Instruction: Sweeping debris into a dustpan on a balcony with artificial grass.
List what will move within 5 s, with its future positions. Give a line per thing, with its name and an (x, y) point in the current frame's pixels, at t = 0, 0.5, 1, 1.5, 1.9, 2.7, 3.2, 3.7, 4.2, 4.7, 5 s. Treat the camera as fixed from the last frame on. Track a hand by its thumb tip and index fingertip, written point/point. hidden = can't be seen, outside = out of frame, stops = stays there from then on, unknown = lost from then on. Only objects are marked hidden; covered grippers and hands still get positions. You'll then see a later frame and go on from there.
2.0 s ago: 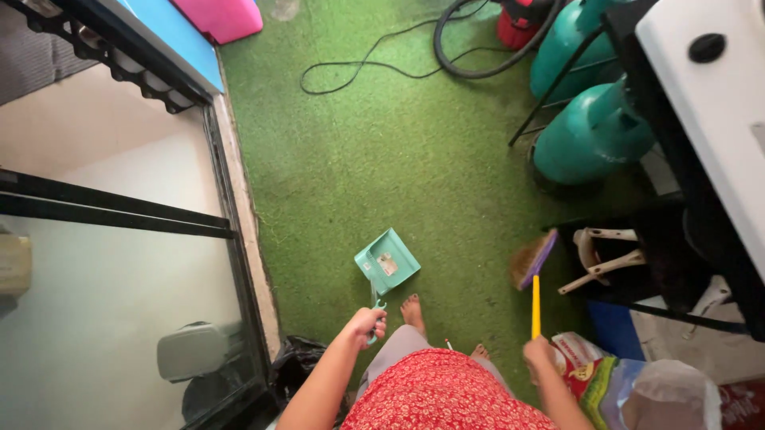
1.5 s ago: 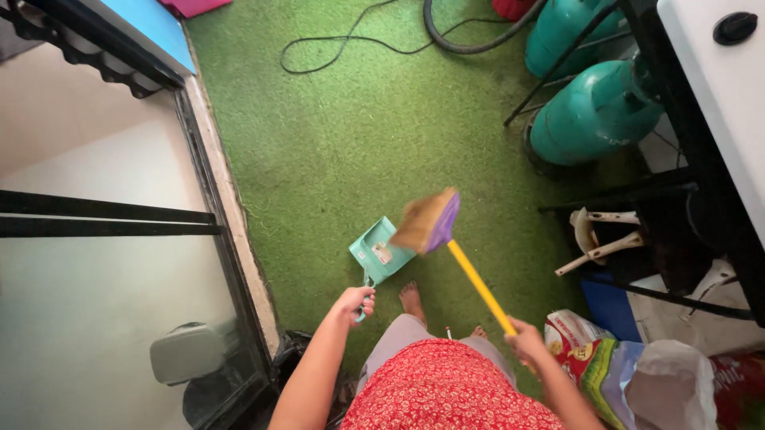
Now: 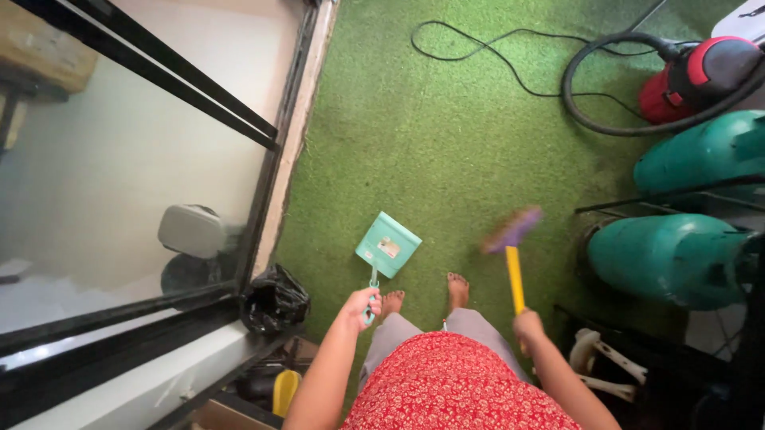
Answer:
mint green long-handled dustpan: (387, 247) (391, 245) (382, 248) (382, 197) (380, 160) (371, 132) (370, 126) (369, 122) (361, 134) (351, 143) (336, 159)
broom with yellow handle and purple head: (512, 241) (533, 163) (451, 218) (528, 127) (473, 176) (475, 113) (486, 47) (426, 75) (433, 66) (419, 16) (406, 83)
left hand: (378, 289)/(376, 294) (386, 295)/(386, 299) (385, 295)/(384, 302) (369, 260)/(369, 267) (382, 205)/(382, 211) (370, 179)/(371, 184) (381, 169)/(382, 173) (387, 165)/(389, 168) (376, 182)/(379, 184) (358, 193)/(362, 196) (359, 206)/(363, 208)
right hand: (520, 316)/(518, 317) (565, 261)/(565, 255) (507, 286)/(506, 277) (545, 216)/(543, 210) (505, 242)/(504, 240) (506, 174)/(507, 170) (518, 110)/(516, 106) (518, 102)/(511, 96) (488, 108)/(488, 106) (474, 65)/(474, 65) (464, 121)/(467, 120)

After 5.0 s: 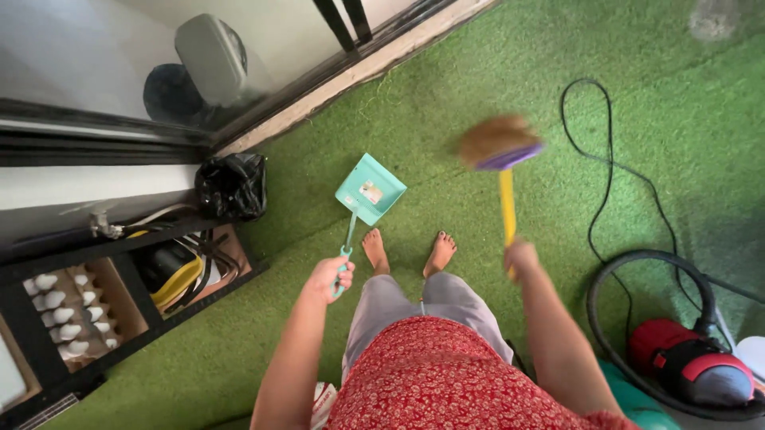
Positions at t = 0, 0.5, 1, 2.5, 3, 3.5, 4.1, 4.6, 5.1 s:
mint green long-handled dustpan: (369, 191) (341, 193) (291, 206) (246, 229) (239, 226) (232, 222) (224, 237) (213, 251) (215, 265)
broom with yellow handle and purple head: (506, 162) (474, 148) (376, 202) (325, 211) (360, 118) (306, 147) (270, 179) (303, 131) (259, 164)
left hand: (345, 255)/(347, 261) (310, 254)/(310, 261) (288, 251)/(288, 259) (244, 282)/(247, 286) (238, 284)/(240, 287) (237, 275)/(239, 280) (240, 291)/(243, 295) (230, 321)/(235, 325) (235, 334)/(240, 339)
right hand: (505, 250)/(509, 250) (505, 252)/(503, 251) (438, 287)/(434, 269) (399, 280)/(394, 270) (389, 195)/(395, 195) (390, 223)/(392, 221) (353, 203)/(346, 193) (366, 193)/(368, 187) (350, 198)/(346, 190)

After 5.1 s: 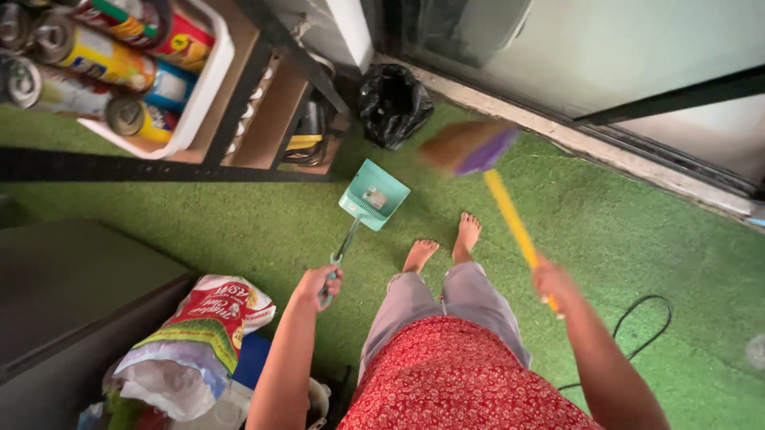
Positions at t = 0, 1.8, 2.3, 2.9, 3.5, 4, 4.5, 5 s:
mint green long-handled dustpan: (373, 197) hidden hidden hidden (422, 112) (401, 101) (401, 104) (387, 108)
broom with yellow handle and purple head: (485, 162) (459, 206) (570, 206) (558, 219) (492, 215) (503, 219) (496, 211) (495, 219)
right hand: (534, 270)/(530, 257) (491, 285)/(487, 281) (563, 300)/(562, 291) (553, 284)/(557, 292) (532, 288)/(529, 285) (533, 290)/(532, 285) (531, 293)/(528, 282) (529, 296)/(526, 289)

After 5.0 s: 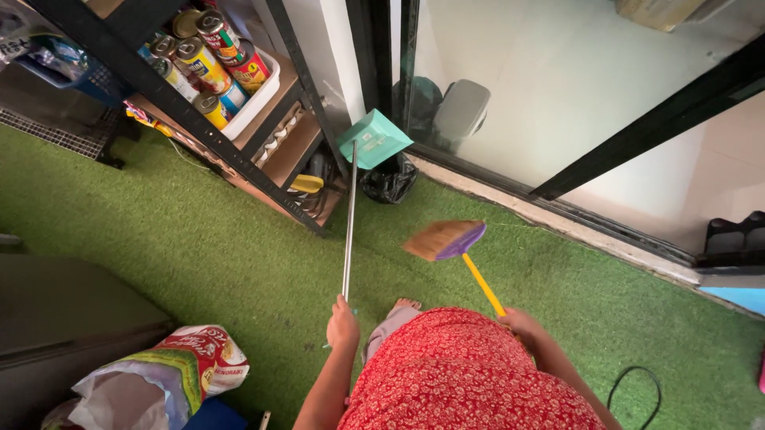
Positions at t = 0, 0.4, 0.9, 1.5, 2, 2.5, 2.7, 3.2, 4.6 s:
mint green long-handled dustpan: (373, 141) (377, 138) (376, 130) (433, 143) (501, 202) (572, 263) (611, 292) (722, 355) outside
broom with yellow handle and purple head: (461, 248) (464, 247) (464, 243) (482, 238) (531, 276) (600, 345) (642, 378) outside outside
left hand: (346, 310)/(340, 297) (341, 316)/(336, 299) (343, 317)/(337, 300) (356, 321)/(352, 310) unknown
right hand: (496, 318)/(494, 315) (497, 318)/(495, 313) (497, 317)/(496, 308) (497, 310)/(497, 310) (504, 341)/(502, 351) (538, 395)/(536, 403) (574, 418)/(569, 428) outside outside

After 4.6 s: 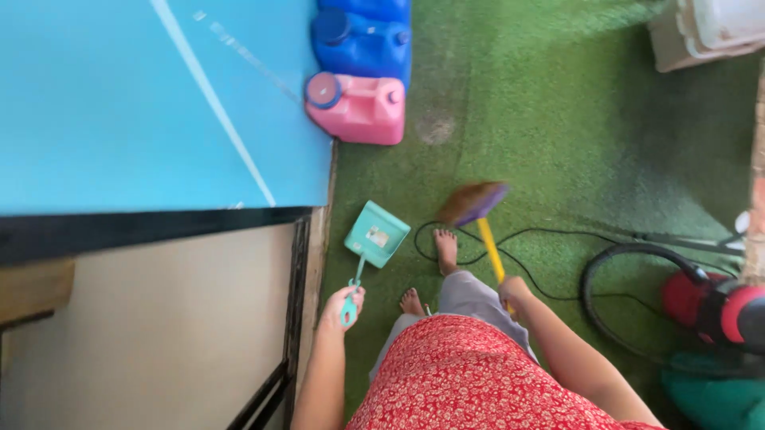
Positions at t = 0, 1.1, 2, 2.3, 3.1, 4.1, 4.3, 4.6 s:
mint green long-handled dustpan: (377, 236) (384, 248) (356, 250) (354, 255) (340, 234) (391, 188) (434, 158) (475, 124)
broom with yellow handle and purple head: (479, 213) (391, 233) (417, 208) (416, 195) (492, 159) (452, 150) (483, 140) (515, 131)
left hand: (354, 283)/(358, 286) (339, 275)/(344, 278) (338, 274)/(340, 278) (334, 276)/(334, 280) (321, 274)/(326, 277) (418, 228)/(417, 236) (454, 208)/(455, 213) (487, 189)/(492, 194)
right hand: (501, 289)/(500, 287) (461, 307)/(457, 291) (444, 301)/(445, 293) (451, 301)/(455, 286) (499, 250)/(500, 248) (497, 222)/(495, 219) (515, 190)/(513, 194) (542, 179)/(538, 183)

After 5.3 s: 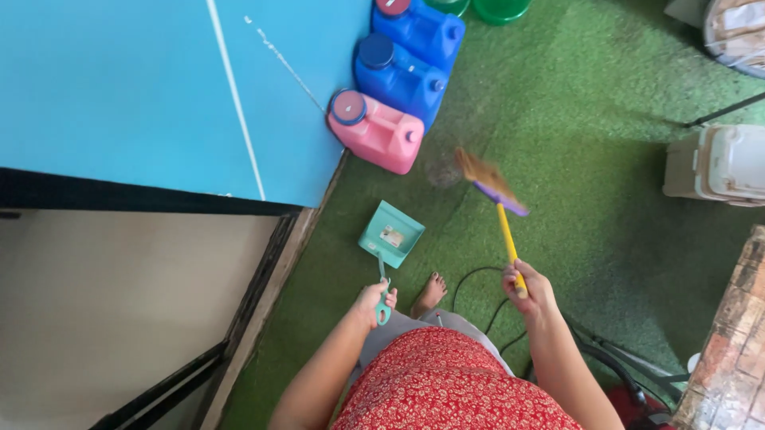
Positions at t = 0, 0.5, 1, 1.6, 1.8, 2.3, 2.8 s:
mint green long-handled dustpan: (391, 235) (339, 254) (359, 248) (486, 198) (511, 173) (543, 86) (540, 13)
broom with yellow handle and purple head: (497, 199) (421, 238) (408, 243) (483, 215) (516, 177) (549, 82) (548, 36)
left hand: (388, 279)/(391, 287) (348, 295)/(350, 294) (385, 286)/(385, 291) (483, 244)/(490, 255) (519, 216)/(525, 227) (561, 127)/(571, 137) (563, 59)/(573, 58)
right hand: (518, 259)/(514, 260) (437, 306)/(440, 296) (433, 296)/(430, 297) (504, 253)/(497, 262) (531, 217)/(524, 224) (590, 93)/(582, 112) outside

